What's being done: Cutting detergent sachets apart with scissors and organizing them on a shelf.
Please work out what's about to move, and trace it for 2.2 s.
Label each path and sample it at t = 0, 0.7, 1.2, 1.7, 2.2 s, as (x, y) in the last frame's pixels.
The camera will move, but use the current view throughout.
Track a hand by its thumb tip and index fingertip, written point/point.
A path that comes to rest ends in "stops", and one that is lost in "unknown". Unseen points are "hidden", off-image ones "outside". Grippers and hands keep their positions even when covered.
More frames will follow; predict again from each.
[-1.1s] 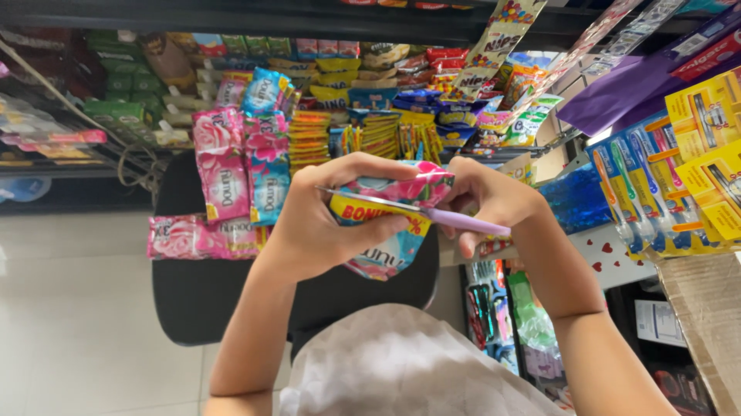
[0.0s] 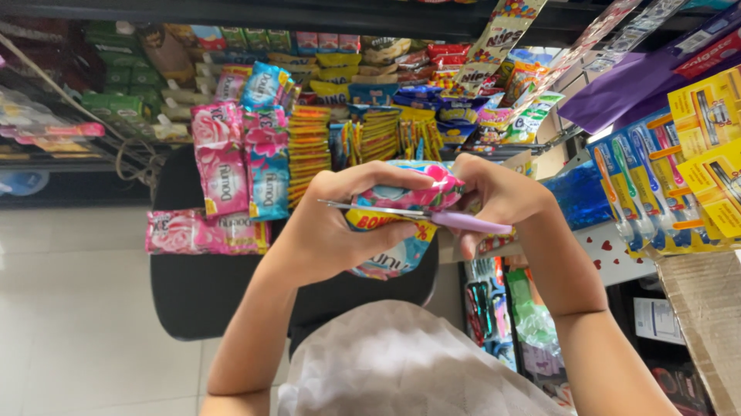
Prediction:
purple-handled scissors: (431, 216) (422, 219) (389, 275) (367, 266) (378, 271)
blue sachet with pink flower: (410, 191) (422, 194) (297, 201) (332, 264) (376, 233)
blue sachet with yellow bonus band: (390, 245) (395, 250) (284, 251) (310, 291) (330, 292)
left hand: (413, 233)/(424, 184) (415, 237)/(429, 182) (285, 214)/(289, 200) (326, 259)/(326, 266) (346, 267)/(342, 233)
right hand: (465, 255)/(454, 227) (435, 233)/(439, 226) (411, 291)/(420, 264) (380, 271)/(384, 265) (385, 217)/(383, 206)

